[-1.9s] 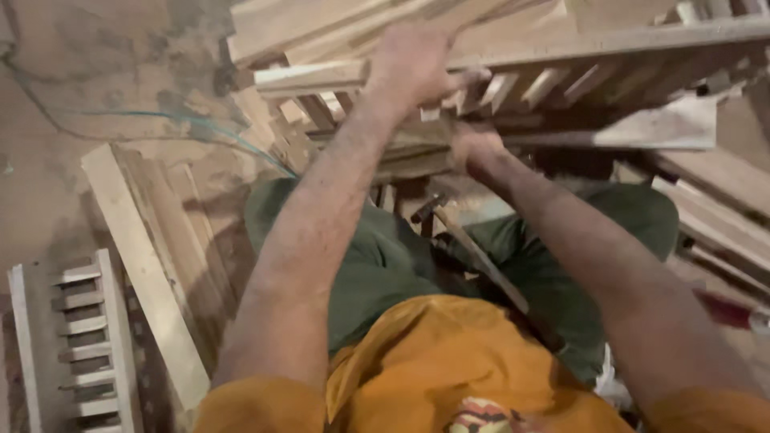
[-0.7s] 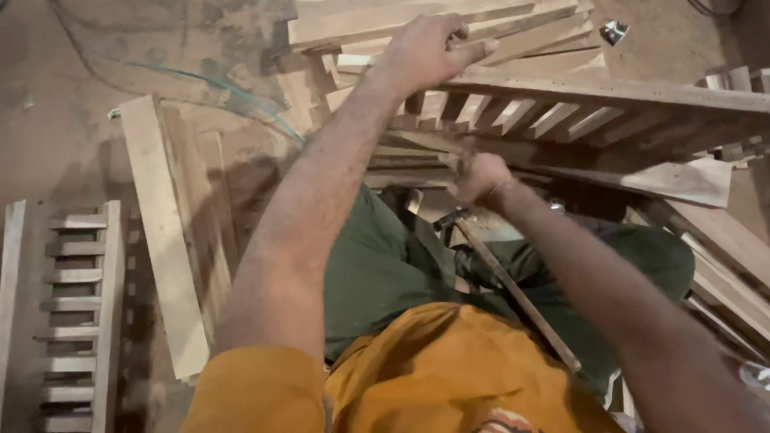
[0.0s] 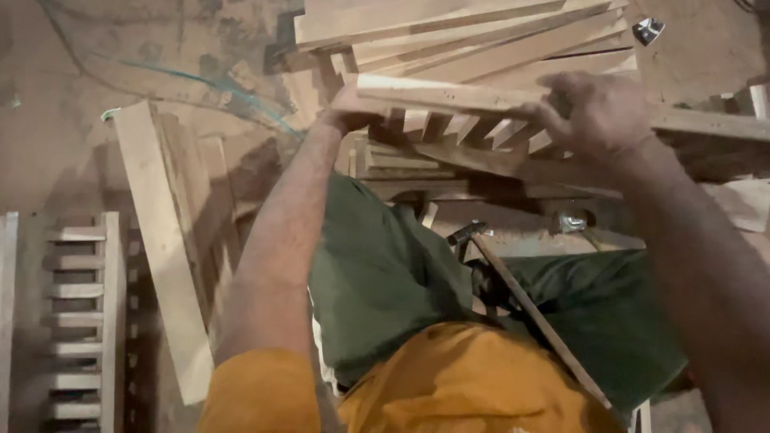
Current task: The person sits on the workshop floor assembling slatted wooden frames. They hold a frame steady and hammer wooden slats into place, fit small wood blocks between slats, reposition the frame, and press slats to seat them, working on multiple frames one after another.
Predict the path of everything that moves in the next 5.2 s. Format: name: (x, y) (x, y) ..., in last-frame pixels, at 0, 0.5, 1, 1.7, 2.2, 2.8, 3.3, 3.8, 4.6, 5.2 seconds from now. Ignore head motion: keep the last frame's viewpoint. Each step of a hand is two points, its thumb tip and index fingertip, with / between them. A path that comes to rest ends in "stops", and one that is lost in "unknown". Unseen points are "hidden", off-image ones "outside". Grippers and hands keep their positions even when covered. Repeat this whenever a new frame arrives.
slatted wooden frame: (590, 130) (578, 144) (570, 148) (588, 185) (558, 196) (554, 196) (526, 201) (546, 188) (499, 71) (489, 103)
left hand: (391, 111)/(390, 98) (388, 116)/(391, 106) (389, 113)/(387, 106) (352, 97)/(351, 105) (358, 114)/(355, 125) (377, 145)/(365, 151) (376, 116)/(353, 98) (438, 145)/(417, 126) (422, 134)/(403, 130) (401, 158)/(405, 166)
right hand: (526, 110)/(550, 76) (523, 131)/(561, 135) (516, 129)/(558, 134) (500, 229)/(528, 206) (485, 255)/(511, 238) (477, 252)/(498, 230) (582, 288)/(552, 287) (594, 229)/(594, 233) (544, 28)/(535, 42) (498, 281)/(504, 269)

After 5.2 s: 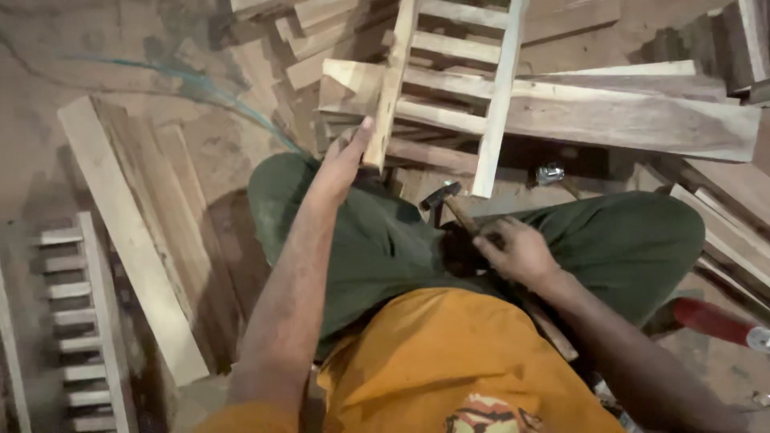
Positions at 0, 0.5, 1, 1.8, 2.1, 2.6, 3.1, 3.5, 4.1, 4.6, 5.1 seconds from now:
slatted wooden frame: (455, 54) (457, 46) (485, 38) (443, 40) (467, 49) (515, 42) (516, 47) (514, 63) (515, 56) (510, 62) (498, 42)
small wood block: hidden hidden hidden (607, 319) (744, 306) (521, 161) (501, 170) (491, 181) (477, 183) (479, 180) (473, 173)
left hand: (366, 126)/(376, 133) (375, 114)/(392, 131) (425, 121)/(433, 139) (359, 112)/(364, 129) (389, 119)/(405, 131) (470, 124)/(463, 126) (511, 163)/(517, 136) (502, 170)/(508, 155) (501, 159)/(493, 149) (483, 127)/(471, 59) (474, 150)/(458, 142)
right hand: (480, 241)/(486, 228) (465, 223)/(468, 210) (622, 261)/(624, 257) (598, 328)/(607, 330) (692, 328)/(718, 317) (514, 187)/(540, 159) (498, 195)/(517, 173) (489, 198)/(507, 176) (483, 192)/(486, 178) (480, 205)/(493, 185) (472, 194)/(482, 187)

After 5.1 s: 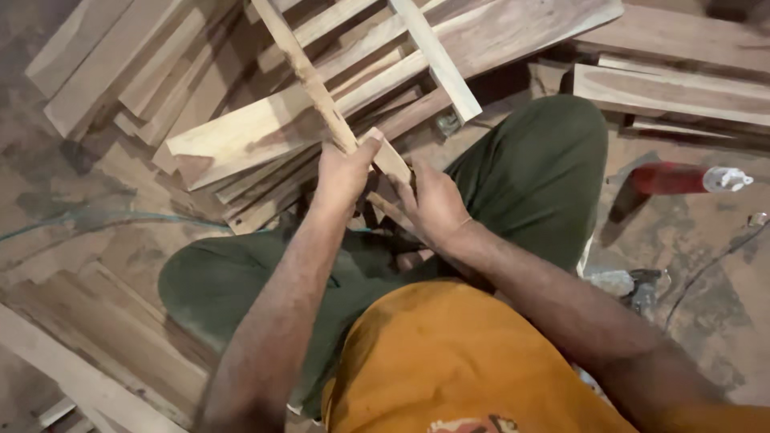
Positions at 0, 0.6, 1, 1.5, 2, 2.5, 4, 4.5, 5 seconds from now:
slatted wooden frame: (337, 22) (340, 19) (343, 28) (349, 31) (352, 27) (350, 24) (328, 2) (338, 16) (338, 15)
small wood block: (387, 158) (402, 129) (393, 142) (395, 160) (393, 149) (388, 141) (406, 100) (391, 134) (392, 151)
left hand: (377, 135)/(361, 133) (351, 105)/(332, 108) (389, 158)/(391, 114) (393, 141)/(387, 123) (359, 115)/(313, 118) (374, 119)/(363, 124) (359, 95)/(358, 116) (386, 122)/(384, 89) (395, 123)/(378, 111)
right hand: (396, 179)/(404, 165) (414, 144)/(422, 125) (402, 160)/(403, 134) (399, 161)/(402, 143) (404, 169)/(410, 143) (397, 174)/(403, 131) (410, 126)/(413, 105) (396, 153)/(396, 129) (395, 155)/(398, 128)

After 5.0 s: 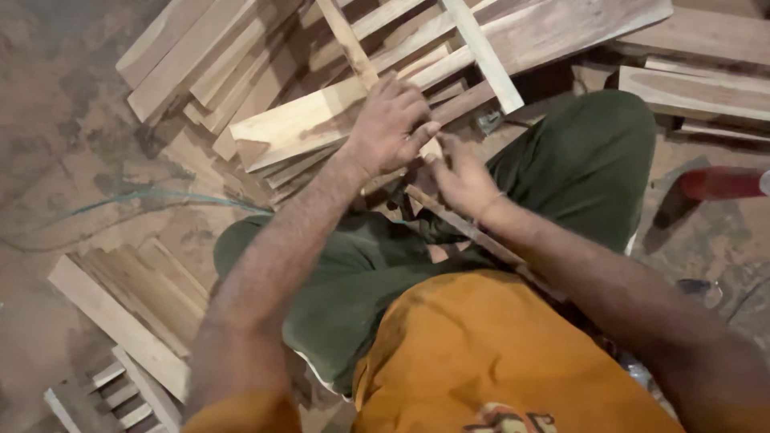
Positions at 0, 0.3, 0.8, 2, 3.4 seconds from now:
slatted wooden frame: (387, 18) (379, 18) (378, 14) (390, 26) (372, 3)
small wood block: (430, 148) (442, 126) (419, 133) (435, 136) (432, 104)
left hand: (435, 119)/(419, 109) (370, 100)/(351, 93) (409, 108)/(412, 118) (437, 115)/(424, 111) (408, 91)/(410, 111)
right hand: (433, 151)/(437, 126) (451, 146)/(457, 118) (426, 159)/(432, 126) (439, 147)/(443, 133) (438, 120)/(445, 116)

